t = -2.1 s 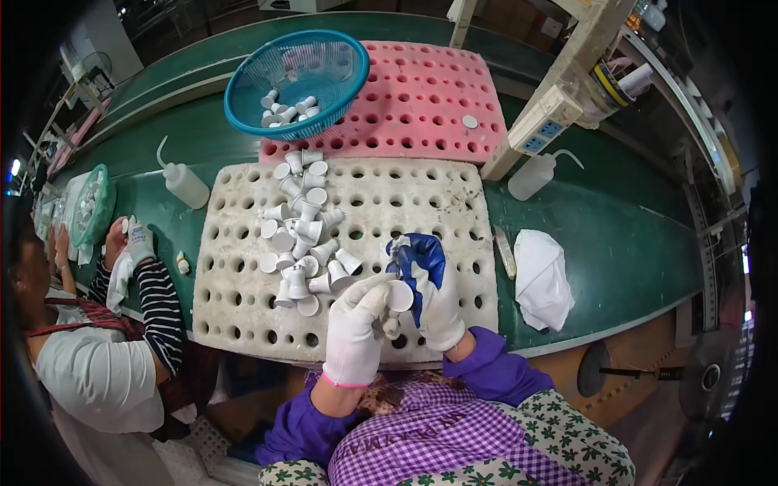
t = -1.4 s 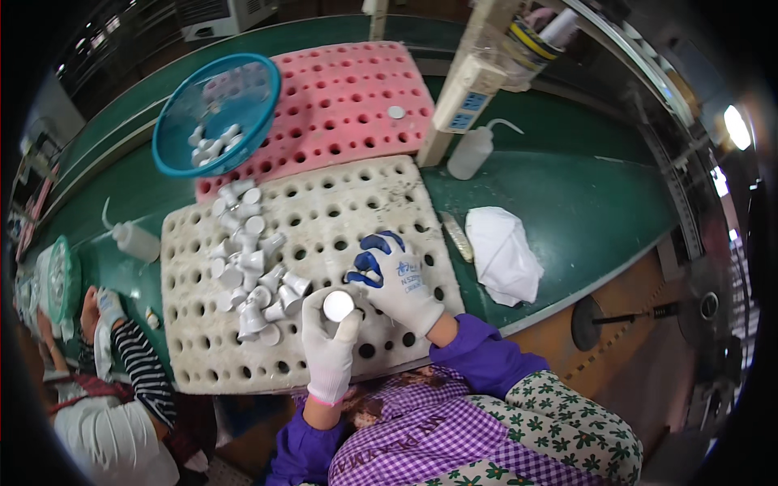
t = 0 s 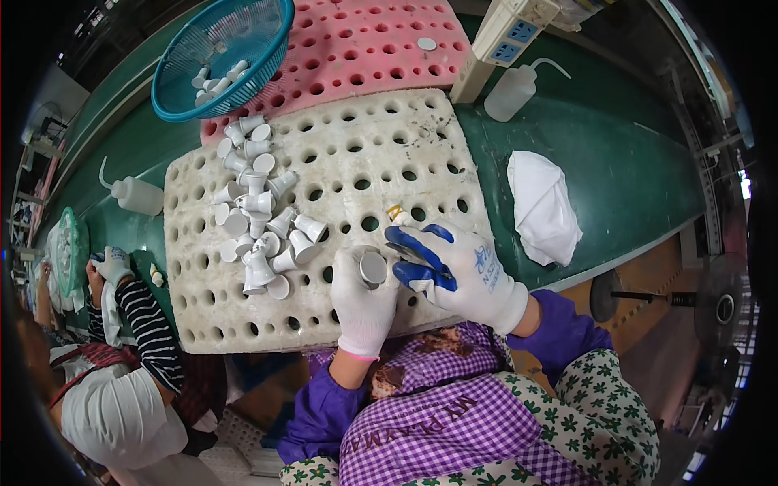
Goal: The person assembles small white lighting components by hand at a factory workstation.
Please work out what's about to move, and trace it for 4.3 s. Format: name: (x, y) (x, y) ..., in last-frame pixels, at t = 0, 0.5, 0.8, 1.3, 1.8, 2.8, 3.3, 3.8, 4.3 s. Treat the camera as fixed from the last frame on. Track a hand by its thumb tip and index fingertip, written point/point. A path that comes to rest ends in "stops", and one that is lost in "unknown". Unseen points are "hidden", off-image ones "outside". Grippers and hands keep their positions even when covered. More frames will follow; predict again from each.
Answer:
white bulb housing: (373, 267) (377, 270) (377, 271) (376, 268) (372, 265) (376, 263) (373, 262) (362, 262) (354, 265)
flat metal scraper blade: (413, 254) (407, 264) (406, 263) (405, 265) (398, 262) (393, 257) (393, 249) (404, 231) (413, 275)
left hand: (394, 262)/(373, 255) (385, 272)/(374, 258) (380, 270)/(373, 256) (374, 276)/(370, 256) (376, 273)/(370, 258) (385, 269)/(375, 260) (382, 272)/(376, 255) (382, 269)/(371, 259) (385, 262)/(372, 247)
right hand: (411, 274)/(400, 230) (395, 275)/(403, 258) (396, 272)/(405, 260) (396, 280)/(398, 262) (394, 280)/(391, 255) (404, 276)/(387, 251) (400, 271)/(393, 246) (415, 259)/(402, 222) (406, 289)/(388, 245)

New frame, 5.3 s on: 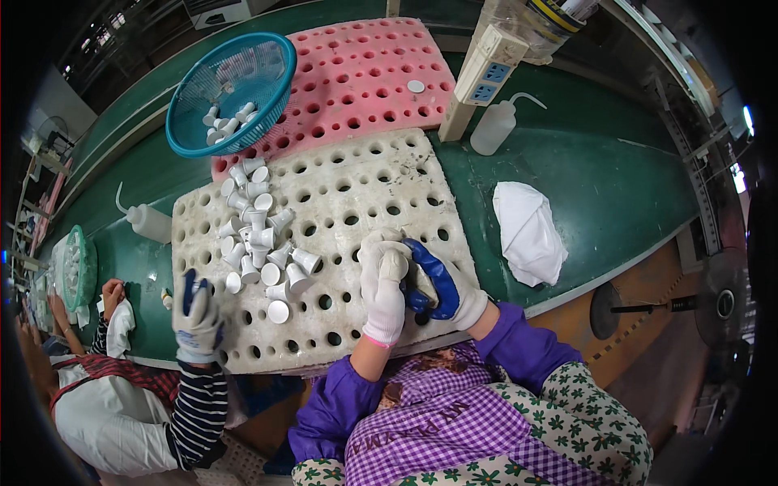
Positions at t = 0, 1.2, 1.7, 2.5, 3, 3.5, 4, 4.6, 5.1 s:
white bulb housing: hidden (392, 294) (393, 287) (377, 290) (373, 295) (377, 271) (368, 295) (289, 135) (231, 94)
flat metal scraper blade: (419, 279) (408, 263) (421, 253) (486, 202) stops
left hand: (394, 253)/(400, 244) (374, 276)/(382, 282) (358, 281)/(379, 282) (346, 288)/(373, 279) (387, 300)/(366, 281) (385, 302)/(348, 264) (345, 293)/(363, 285) (331, 316)/(304, 298) (298, 320)/(276, 312)
right hand: (408, 269)/(391, 243) (399, 295)/(387, 275) (405, 269)/(394, 257) (471, 211)/(484, 192) (387, 288)/(376, 268) (398, 248)/(386, 263) (381, 302)/(365, 268) (325, 186)/(311, 147) (338, 291)/(323, 289)

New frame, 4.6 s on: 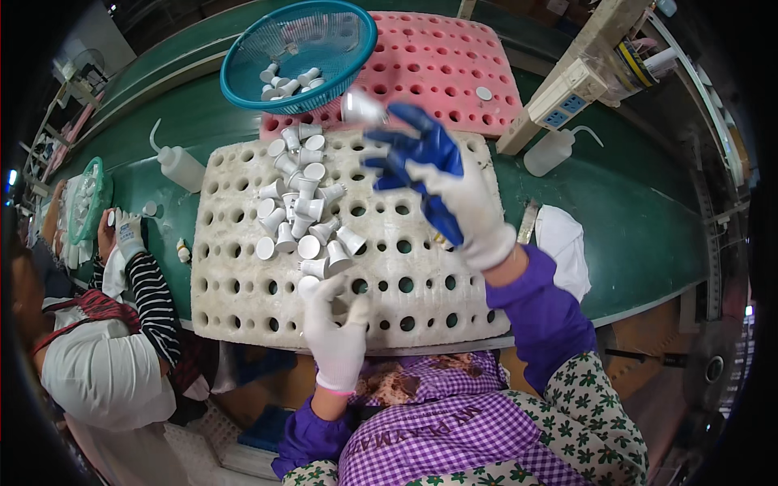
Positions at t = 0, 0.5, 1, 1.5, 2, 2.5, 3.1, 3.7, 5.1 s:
white bulb housing: (363, 109) (314, 53) hidden hidden hidden hidden hidden hidden hidden
white bulb housing: (309, 287) (313, 292) (383, 298) (384, 303) (386, 302) (385, 306) (382, 300) (377, 291) (406, 289)
small yellow and white glue tube: (442, 239) (442, 239) (442, 239) (442, 239) (442, 239) (442, 239) (442, 239) hidden (423, 263)
left hand: (364, 301)/(340, 278) (328, 299)/(306, 287) (379, 304)/(376, 288) (364, 291)/(381, 291) (406, 308)/(380, 293) (352, 303)/(384, 306) (374, 311)/(363, 289) (352, 298)/(363, 282) (386, 298)/(399, 289)
right hand: (405, 170)/(394, 128) (382, 278)/(364, 273) (410, 276)/(385, 291) (396, 276)/(370, 295) (393, 280)/(378, 296) (382, 324)/(372, 287) (391, 313)/(378, 282) (438, 240)/(451, 212) (419, 266)/(416, 258)

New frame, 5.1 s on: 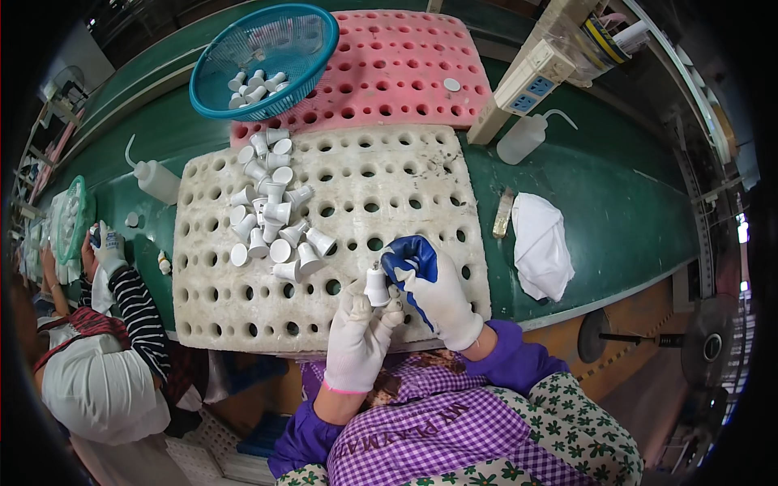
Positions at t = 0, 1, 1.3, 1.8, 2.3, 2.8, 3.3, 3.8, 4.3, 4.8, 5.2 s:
white bulb housing: (286, 271) (286, 271) (286, 271) (286, 271) (286, 271) (308, 285) (335, 300) (392, 295) (383, 294) (387, 305) (388, 307)
small yellow and white glue tube: (391, 260) (393, 264) (397, 267) (407, 268) (406, 264) (408, 247) (404, 242) (380, 251) hidden hidden hidden
left hand: (356, 298)/(371, 287) (363, 299)/(377, 280) (382, 288)/(369, 275) (368, 295)/(383, 280) (369, 282)/(383, 276) (300, 237)/(285, 208) (342, 311)/(333, 280) (380, 296)/(382, 274) (371, 271)/(382, 286) (417, 305)/(392, 291) (370, 273)/(384, 290)
right hand: (388, 263)/(386, 255) (394, 268)/(392, 260) (390, 274)/(390, 266) (401, 277)/(401, 267) (403, 269)/(404, 262) (409, 257)/(407, 248) (408, 250)/(396, 244) (383, 285)/(377, 258) (380, 265)/(371, 267) (379, 276)/(372, 271) (389, 266)/(382, 261)

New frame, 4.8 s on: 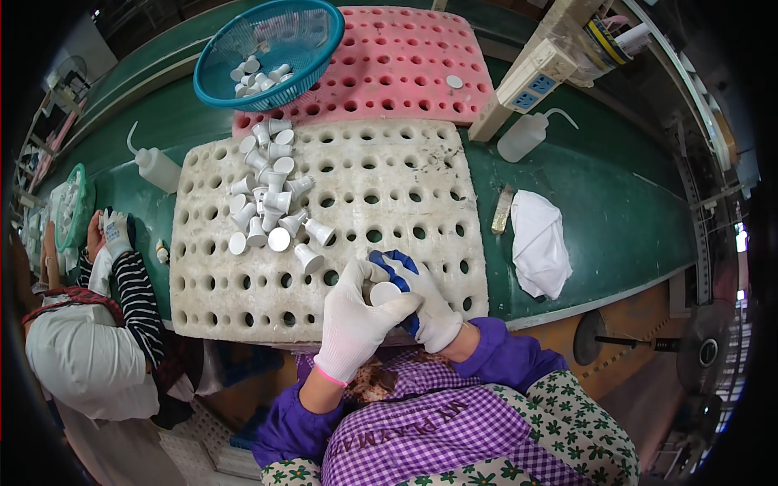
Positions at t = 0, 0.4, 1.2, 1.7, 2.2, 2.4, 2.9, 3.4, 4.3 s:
white bulb housing: (385, 295) (386, 298) (373, 289) (364, 283) (369, 273) (373, 285) (375, 278) (376, 280) (285, 80)
small yellow and white glue tube: hidden hidden (399, 254) (397, 249) (384, 267) (389, 259) (401, 261) (403, 265) (402, 241)
left hand: (416, 296)/(391, 282) (369, 262)/(383, 281) (373, 278)/(383, 284) (335, 280)/(373, 279) (355, 284)/(373, 280) (343, 281)/(381, 283) (375, 285)/(376, 275) (383, 294)/(373, 276) (295, 116)/(273, 103)
right hand: (378, 268)/(371, 262) (388, 257)/(382, 252) (381, 254)/(387, 239) (408, 252)/(392, 246) (381, 281)/(377, 265) (390, 270)/(384, 263) (394, 273)/(390, 262) (395, 278)/(397, 266) (397, 252)/(394, 241)

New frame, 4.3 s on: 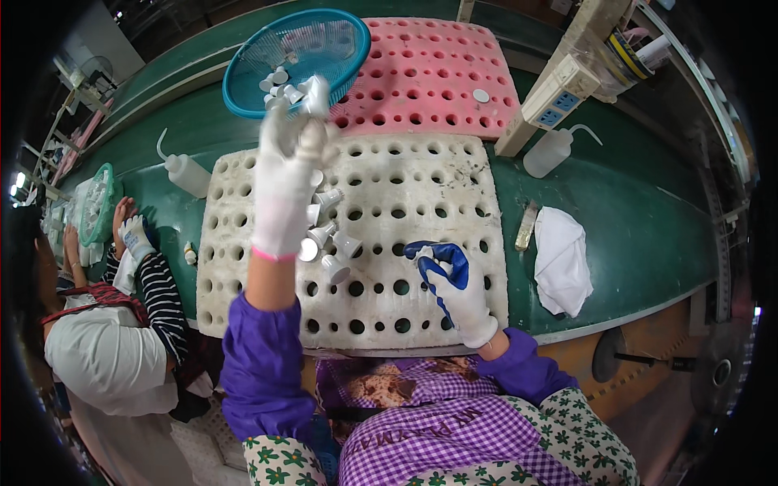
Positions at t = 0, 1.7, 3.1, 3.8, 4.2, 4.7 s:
white bulb housing: (334, 269) (421, 291) (391, 300) (399, 304) (397, 297) (401, 291)
small yellow and white glue tube: (428, 255) (414, 263) (413, 279) (424, 283) (425, 281) (426, 271)
left hand: (326, 131)/(304, 117) (412, 307)/(422, 282) (363, 299)/(399, 295) (366, 295)/(413, 297) (406, 309)/(395, 289) (369, 288)/(403, 291)
right hand: (423, 265)/(420, 255) (404, 300)/(411, 252) (412, 287)/(400, 279) (417, 294)/(417, 280) (417, 295)/(418, 281) (422, 282)/(421, 272)

